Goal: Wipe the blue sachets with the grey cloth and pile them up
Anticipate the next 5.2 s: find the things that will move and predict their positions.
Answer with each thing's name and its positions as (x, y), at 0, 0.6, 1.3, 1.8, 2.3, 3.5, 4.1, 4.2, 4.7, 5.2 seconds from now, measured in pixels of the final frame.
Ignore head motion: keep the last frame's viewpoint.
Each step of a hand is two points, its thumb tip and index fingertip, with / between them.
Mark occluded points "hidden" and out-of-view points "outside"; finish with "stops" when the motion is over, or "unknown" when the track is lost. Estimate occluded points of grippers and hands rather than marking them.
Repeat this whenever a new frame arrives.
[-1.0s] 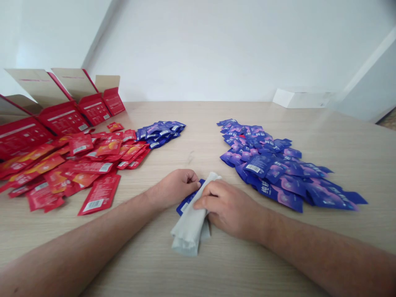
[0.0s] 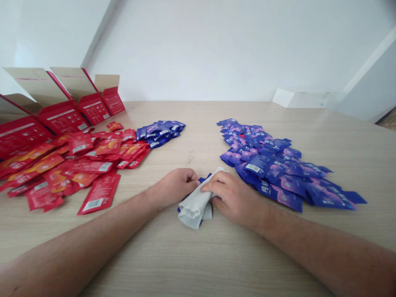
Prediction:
grey cloth: (198, 203) (194, 212) (193, 214) (198, 203) (193, 219) (196, 206) (192, 217) (196, 206) (195, 211) (193, 213)
right hand: (213, 198)/(199, 193) (211, 204)/(197, 202) (211, 205)/(197, 203) (213, 199)/(199, 194) (210, 208)/(197, 207) (212, 201)/(199, 197) (210, 207)/(197, 205) (212, 201)/(199, 197) (212, 203)/(198, 200) (211, 206)/(198, 203)

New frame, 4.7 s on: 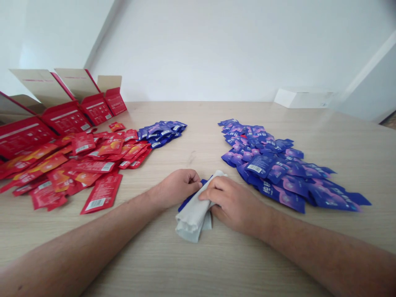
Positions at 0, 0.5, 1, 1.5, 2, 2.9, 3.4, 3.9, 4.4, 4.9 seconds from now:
grey cloth: (196, 211) (195, 213) (199, 204) (195, 217) (200, 196) (203, 196) (216, 188) (230, 183) (224, 184) (218, 193)
blue sachet: (188, 200) (188, 200) (188, 201) (188, 200) (193, 211) (136, 139) stops
red and orange sachet: (243, 137) (243, 137) (243, 137) (243, 137) (243, 137) (243, 137) (243, 137) (244, 131) (245, 125) (210, 130)
left hand: (203, 184)/(198, 189) (203, 184)/(199, 189) (202, 184)/(199, 189) (201, 186)/(199, 190) (202, 183)/(197, 188) (146, 124)/(143, 126) (242, 131)/(245, 132) (256, 132)/(255, 132) (254, 118)/(249, 119) (216, 106)/(217, 106)
right hand: (213, 203)/(199, 200) (213, 206)/(199, 203) (215, 200)/(201, 195) (213, 208)/(199, 205) (217, 191)/(204, 186) (221, 189)/(207, 184) (230, 184)/(219, 177) (235, 180)/(228, 171) (234, 180)/(226, 173) (233, 187)/(221, 180)

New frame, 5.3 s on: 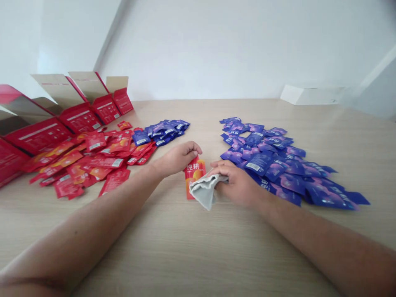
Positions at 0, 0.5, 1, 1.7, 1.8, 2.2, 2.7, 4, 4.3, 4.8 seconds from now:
grey cloth: (205, 188) (208, 173) (203, 171) (189, 193) (191, 192) (188, 202) (192, 196) (191, 205) (190, 206) (196, 193)
red and orange sachet: (195, 176) (199, 189) (200, 192) (205, 176) (204, 173) (198, 182) (202, 175) (189, 194) stops
left hand: (197, 154)/(201, 154) (200, 167)/(198, 166) (192, 175)/(189, 180) (195, 175)/(193, 179) (196, 174)/(194, 179) (199, 175)/(196, 179) stops
right hand: (214, 183)/(206, 179) (207, 180)/(204, 175) (207, 173)/(203, 167) (200, 192)/(188, 189) (201, 192)/(189, 189) (200, 196)/(191, 194) (203, 192)/(192, 190) (203, 195)/(193, 194) (204, 195)/(194, 194) (206, 191)/(194, 189)

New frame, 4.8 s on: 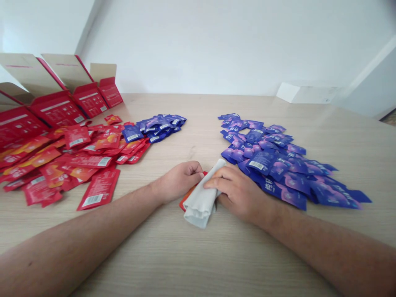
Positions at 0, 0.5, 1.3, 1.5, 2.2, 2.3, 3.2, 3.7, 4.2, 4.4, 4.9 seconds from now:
grey cloth: (204, 199) (198, 217) (199, 206) (198, 212) (199, 210) (199, 209) (195, 220) (201, 204) (197, 215) (202, 202) (201, 203)
right hand: (215, 196)/(201, 194) (212, 202)/(200, 200) (214, 199)/(201, 196) (214, 200)/(201, 198) (215, 200)/(202, 197) (215, 200)/(201, 198) (212, 206)/(200, 203) (214, 200)/(201, 196) (215, 200)/(201, 198) (217, 196)/(203, 192) (216, 195)/(203, 191)

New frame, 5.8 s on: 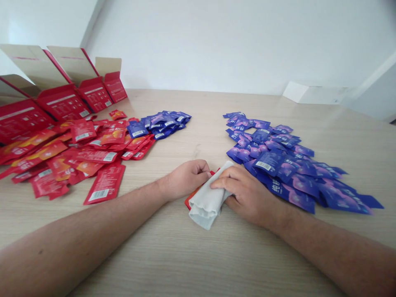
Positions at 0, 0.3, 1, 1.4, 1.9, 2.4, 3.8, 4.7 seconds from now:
grey cloth: (209, 200) (209, 200) (211, 196) (206, 207) (212, 193) (205, 204) (210, 197) (220, 184)
red and orange sachet: (193, 195) (193, 196) (195, 196) (195, 194) (195, 195) (201, 186) (208, 180) (190, 198)
left hand: (213, 176)/(209, 180) (214, 176)/(209, 180) (216, 174)/(211, 179) (215, 175)/(211, 179) (215, 174)/(211, 178) (216, 174)/(211, 178) (215, 171)/(211, 176) (204, 198)/(199, 180)
right hand: (226, 193)/(211, 188) (226, 193)/(212, 188) (229, 189)/(214, 184) (222, 197)/(208, 195) (225, 192)/(212, 187) (222, 196)/(209, 192) (226, 194)/(213, 188) (237, 179)/(226, 170)

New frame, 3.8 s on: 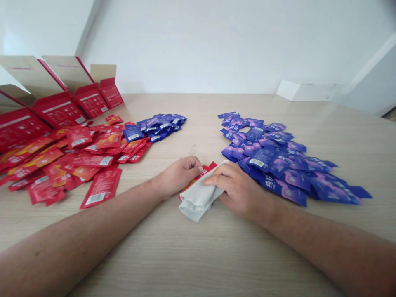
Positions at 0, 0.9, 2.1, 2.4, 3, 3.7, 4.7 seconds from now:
grey cloth: (200, 195) (210, 181) (201, 201) (201, 201) (199, 203) (204, 196) (205, 197)
red and orange sachet: (199, 178) (182, 197) (194, 186) (194, 187) (193, 188) (190, 195) (191, 196)
left hand: (205, 169)/(202, 175) (195, 196)/(191, 179) (203, 182)/(202, 187) stops
right hand: (216, 191)/(203, 186) (226, 176)/(214, 168) (214, 193)/(200, 191) (214, 194)/(200, 192) (212, 198)/(199, 197) (215, 194)/(202, 190) (216, 195)/(202, 193)

